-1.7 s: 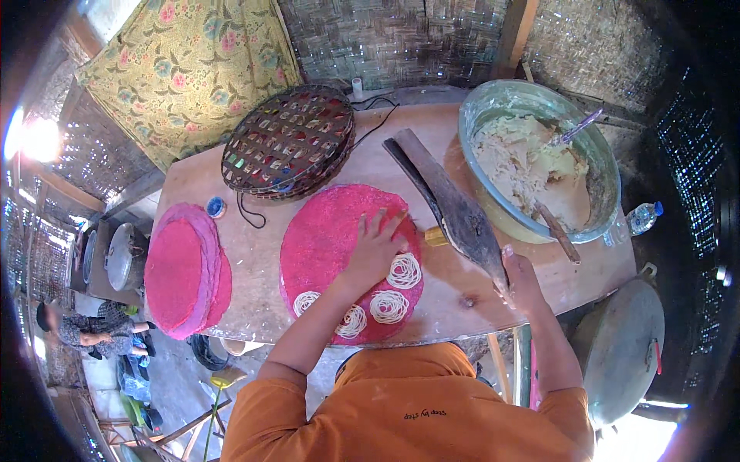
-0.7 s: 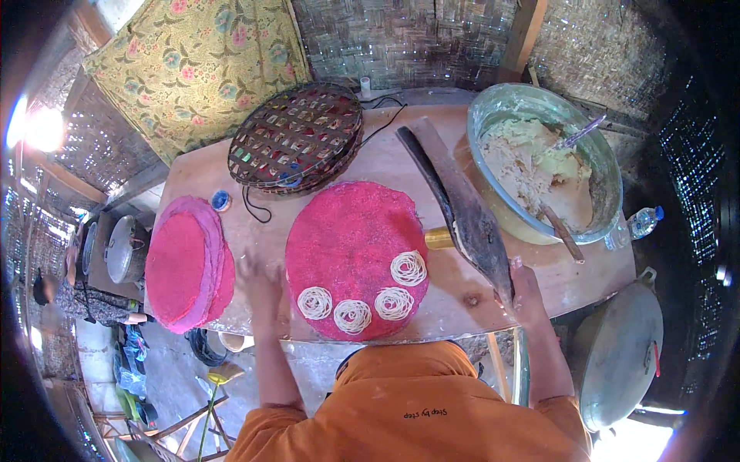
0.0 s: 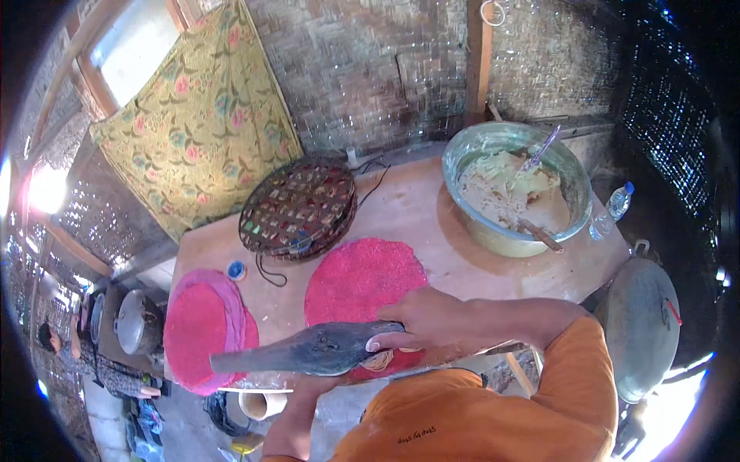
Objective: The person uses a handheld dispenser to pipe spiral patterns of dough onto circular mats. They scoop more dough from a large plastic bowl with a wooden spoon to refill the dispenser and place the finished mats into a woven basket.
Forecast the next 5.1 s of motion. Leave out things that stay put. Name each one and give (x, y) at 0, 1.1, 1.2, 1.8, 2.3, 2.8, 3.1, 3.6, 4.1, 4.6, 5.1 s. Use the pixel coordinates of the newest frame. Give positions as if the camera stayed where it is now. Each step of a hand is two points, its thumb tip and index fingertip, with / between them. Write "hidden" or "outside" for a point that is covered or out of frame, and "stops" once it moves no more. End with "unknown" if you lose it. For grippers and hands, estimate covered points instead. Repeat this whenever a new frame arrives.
wooden press half with brass barrel: (324, 370) (277, 267) (242, 267) (210, 285) (276, 266) (335, 270) (312, 228) (313, 214) (242, 214) (272, 219) (349, 301)
wooden press half with white plunger: (324, 348) (401, 193) (359, 184) (294, 235) (248, 274) (261, 298) (293, 291) (267, 276) (289, 273) (399, 277) (382, 268)
wooden dough spoon: (536, 233) (536, 233) (536, 233) (477, 219) (417, 205) (378, 267) (369, 209) (372, 209) (541, 206) (548, 224) (548, 224)
left hand: (353, 357)/(347, 338) (299, 268)/(289, 251) (269, 251)/(256, 234) (221, 281)/(215, 271) (279, 267)/(267, 263) (338, 264)/(324, 248) (330, 228)/(320, 213) (326, 210)/(303, 198) (268, 220)/(262, 210) (285, 226)/(288, 226) (387, 316)/(385, 285)
right hand: (373, 344)/(395, 328) (467, 127)/(455, 136) (436, 156)/(410, 165) (524, 169)/(524, 161) (491, 203)/(471, 193) (425, 276)/(402, 260) (443, 245)/(423, 210) (418, 261)/(404, 230) (541, 214)/(535, 203) (446, 257)/(403, 306) (424, 307)/(417, 248)

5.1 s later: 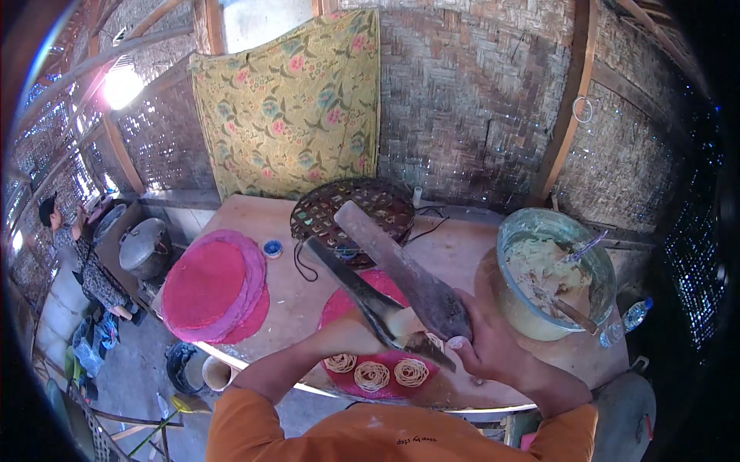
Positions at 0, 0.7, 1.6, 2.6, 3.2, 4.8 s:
wooden press half with brass barrel: (379, 314) (400, 319) (390, 318) (366, 318) (354, 314) (327, 304)
wooden press half with white plunger: (425, 295) (427, 285) (402, 298) (372, 299) (358, 295) (327, 286)
left hand: (408, 340)/(417, 313) (327, 226)/(366, 216) (322, 251)/(332, 254) (299, 257)/(307, 262) (284, 250)/(290, 259) (257, 255)/(257, 263)
right hand: (448, 341)/(461, 288) (471, 303)/(442, 348) (443, 309)/(451, 341) (402, 304)/(411, 333) (391, 302)/(405, 330) (354, 284)/(378, 306)

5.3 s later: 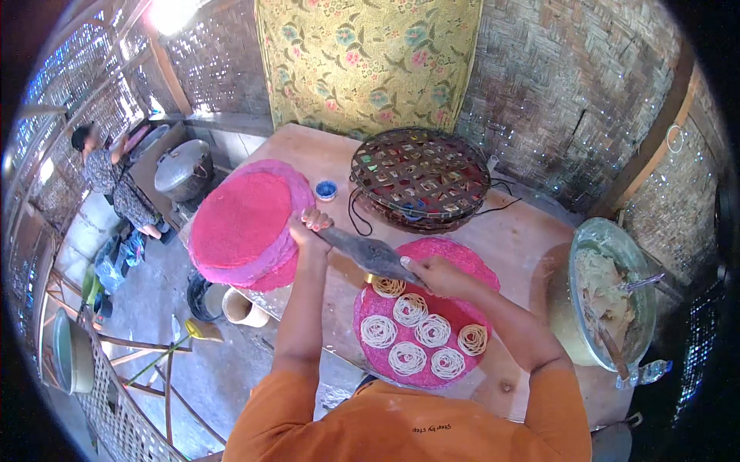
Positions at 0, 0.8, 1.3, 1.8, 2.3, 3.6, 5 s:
wooden press half with brass barrel: (373, 273) (467, 351) (461, 303) (295, 151) (293, 194) (560, 255) (487, 195)
wooden press half with white plunger: (376, 255) (459, 318) (592, 345) (469, 202) (329, 246) (494, 195) (404, 220)
wooden dough spoon: (612, 350) (612, 350) (612, 350) (612, 350) (623, 331) (627, 291) (557, 248)
left hand: (296, 208)/(302, 218) (479, 347)/(497, 317) (466, 325)/(480, 308) (316, 161)/(343, 137) (310, 208)/(303, 197) (566, 260)/(572, 233) (519, 210)/(522, 181)
right hand: (407, 258)/(422, 287) (502, 289)/(487, 258) (598, 293)/(630, 256) (604, 286)/(602, 280) (632, 348)/(634, 338) (639, 330)/(639, 304) (553, 323)/(569, 288)

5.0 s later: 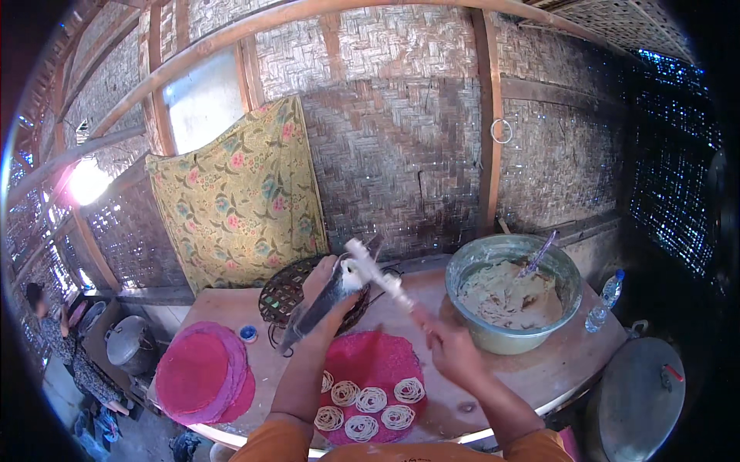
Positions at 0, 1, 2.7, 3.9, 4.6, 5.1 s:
wooden press half with brass barrel: (342, 283) (344, 277) (409, 344) (401, 343) (368, 352) (365, 353)
wooden press half with white plunger: (296, 320) (403, 363) (419, 324) (407, 327) (374, 334) (369, 336)
wooden dough spoon: (393, 289) (543, 322) stops
left hand: (372, 281)/(361, 262) (345, 284)/(351, 284) (360, 299)/(371, 298) (353, 293)/(360, 297) (313, 309)/(318, 311) (310, 312)/(313, 313)
right hand: (435, 336)/(427, 307) (428, 325)/(371, 341) (442, 327)/(449, 352) (432, 338)/(443, 356) (397, 335)/(412, 360) (395, 336)/(412, 360)

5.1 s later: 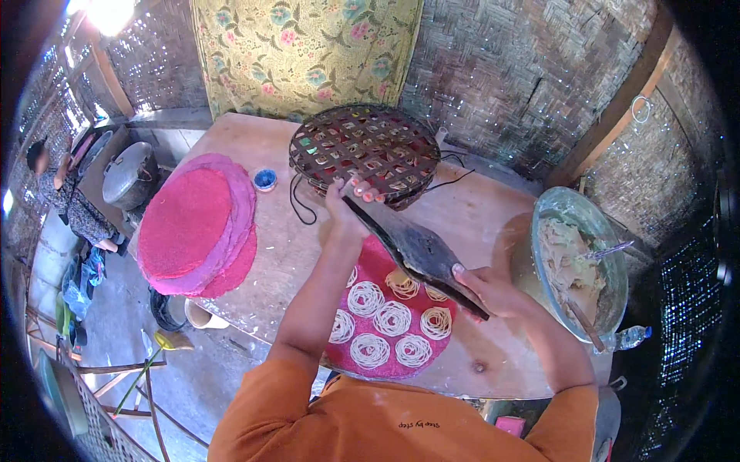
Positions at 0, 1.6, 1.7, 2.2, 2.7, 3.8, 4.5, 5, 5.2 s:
wooden press half with brass barrel: (407, 269) (374, 251) (384, 249) (353, 248) (428, 334) (401, 193) (204, 213) (197, 202) (196, 204)
wooden press half with white plunger: (421, 247) (382, 234) (393, 232) (362, 226) (391, 307) (533, 224) (274, 259) (269, 255) (268, 259)
wooden dough spoon: (584, 323) (584, 323) (584, 323) (584, 323) (584, 323) (584, 323) (605, 285) (566, 282) (582, 282)
left hand: (347, 181)/(351, 184) (299, 176)/(303, 185) (311, 182)/(315, 190) (263, 169)/(285, 174) (415, 341)/(425, 317) (420, 217)/(432, 183) (227, 218)/(221, 202) (219, 211)/(218, 199) (223, 209)/(217, 196)
right hand: (458, 267)/(460, 301) (419, 239)/(434, 275) (428, 238)/(446, 273) (410, 234)/(422, 270) (444, 260)/(451, 276) (611, 251)/(606, 244) (617, 305)/(613, 304) (567, 296)/(559, 283) (585, 298)/(577, 286)

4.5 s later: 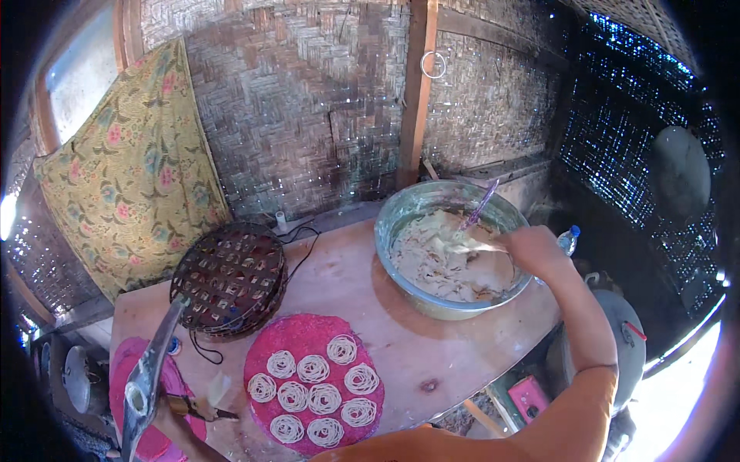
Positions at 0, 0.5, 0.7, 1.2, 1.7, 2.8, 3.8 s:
wooden press half with brass barrel: (141, 395) (134, 388) (134, 390) (133, 377) (134, 391) (231, 347) (211, 351)
wooden press half with white plunger: (208, 404) (206, 402) (206, 406) (204, 400) (192, 414) (171, 393) (163, 405)
wooden dough spoon: (483, 246) (449, 269) (460, 260) (444, 275) (438, 269) (294, 356) (265, 405)
left hand: (157, 392)/(147, 381) (151, 388)/(146, 379) (152, 386)/(143, 377) (151, 379)/(139, 370) (158, 390)/(154, 387) (244, 340)/(220, 321) (223, 355)/(200, 337)
right hand: (514, 248)/(511, 249) (464, 275)/(449, 271) (478, 267)/(465, 262) (466, 273)/(451, 268) (455, 274)/(447, 265) (370, 329)/(330, 313) (370, 359)/(325, 344)

